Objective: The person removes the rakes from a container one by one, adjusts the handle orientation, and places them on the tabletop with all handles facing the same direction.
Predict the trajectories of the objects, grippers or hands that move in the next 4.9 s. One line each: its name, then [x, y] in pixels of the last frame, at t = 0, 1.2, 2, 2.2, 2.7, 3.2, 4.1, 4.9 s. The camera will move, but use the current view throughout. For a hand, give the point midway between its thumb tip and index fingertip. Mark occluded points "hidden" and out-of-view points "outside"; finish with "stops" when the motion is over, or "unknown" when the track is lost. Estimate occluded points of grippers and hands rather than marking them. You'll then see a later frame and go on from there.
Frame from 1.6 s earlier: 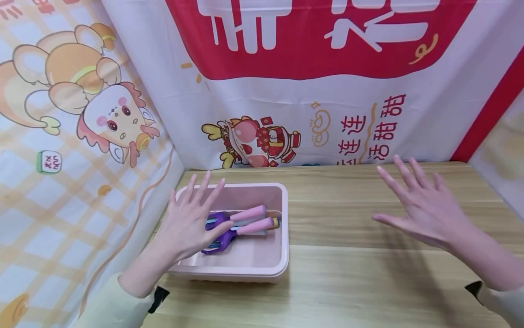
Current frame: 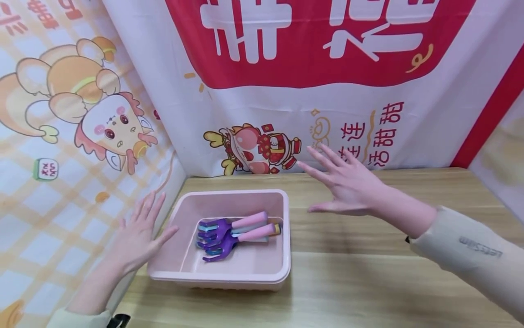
purple rake with pink handle: [234, 224] [234, 224] [234, 224] [234, 224] [234, 224] [233, 224] [232, 206] [297, 186]
left hand: [167, 209] [170, 224] stops
right hand: [297, 187] [243, 191] [225, 220] [226, 224] [233, 223] [235, 223] [241, 207] [301, 192]

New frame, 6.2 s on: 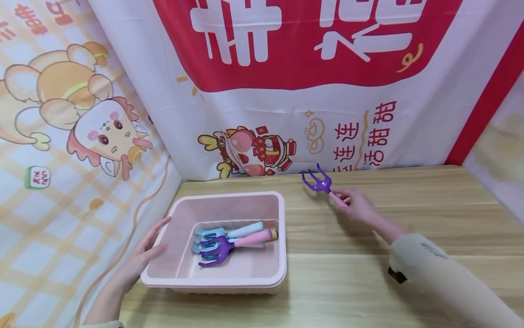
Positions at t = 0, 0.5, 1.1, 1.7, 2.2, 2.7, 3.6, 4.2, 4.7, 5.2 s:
right hand: [331, 199] [332, 203] [328, 207] [326, 208] [326, 206] [337, 202] [305, 192] [263, 190] [240, 211] [234, 232]

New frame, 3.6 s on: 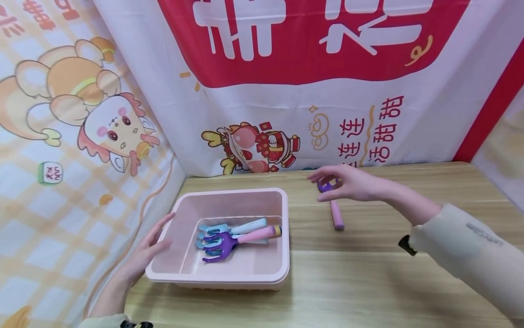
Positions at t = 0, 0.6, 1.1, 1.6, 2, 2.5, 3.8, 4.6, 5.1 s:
purple rake with pink handle: [239, 239] [239, 239] [239, 239] [239, 239] [239, 238] [239, 239] [233, 222] [265, 188] [304, 180]
right hand: [308, 189] [265, 187] [243, 207] [237, 228] [237, 237] [244, 240] [241, 222] [273, 191] [311, 186]

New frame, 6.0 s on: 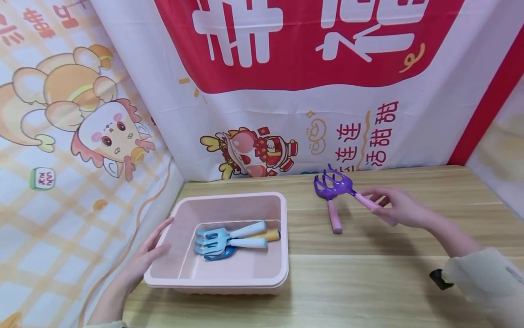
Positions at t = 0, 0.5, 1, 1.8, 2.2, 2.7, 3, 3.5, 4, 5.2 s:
right hand: [361, 203] [365, 204] [366, 202] [361, 206] [358, 206] [356, 206] [357, 205] [354, 203] [338, 201] [266, 196]

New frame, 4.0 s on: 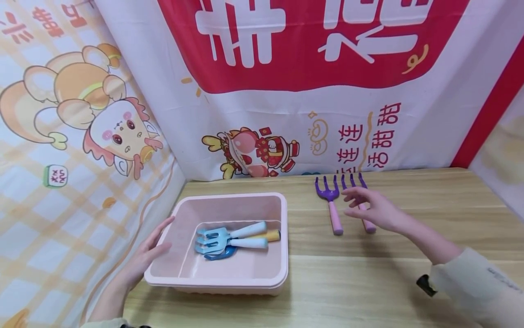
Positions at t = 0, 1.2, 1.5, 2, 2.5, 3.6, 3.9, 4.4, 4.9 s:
light blue rake: [232, 234] [232, 234] [232, 234] [232, 234] [232, 234] [232, 234] [232, 233] [230, 223] [232, 209]
right hand: [339, 202] [266, 196] [251, 203] [235, 218] [231, 231] [242, 234] [243, 233] [244, 223] [249, 209]

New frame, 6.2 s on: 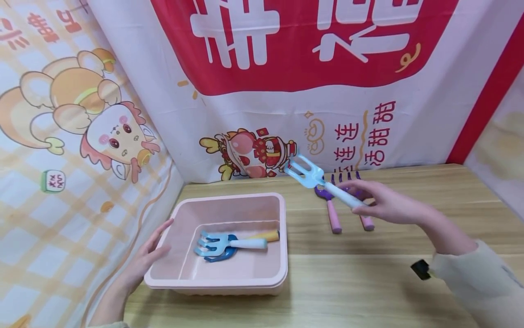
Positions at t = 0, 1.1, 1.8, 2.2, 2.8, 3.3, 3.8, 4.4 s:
light blue rake: [327, 186] [396, 187] [396, 193] [390, 195] [388, 197] stops
right hand: [339, 200] [396, 203] [396, 205] [391, 205] [387, 207] [386, 208] [382, 202] [343, 195]

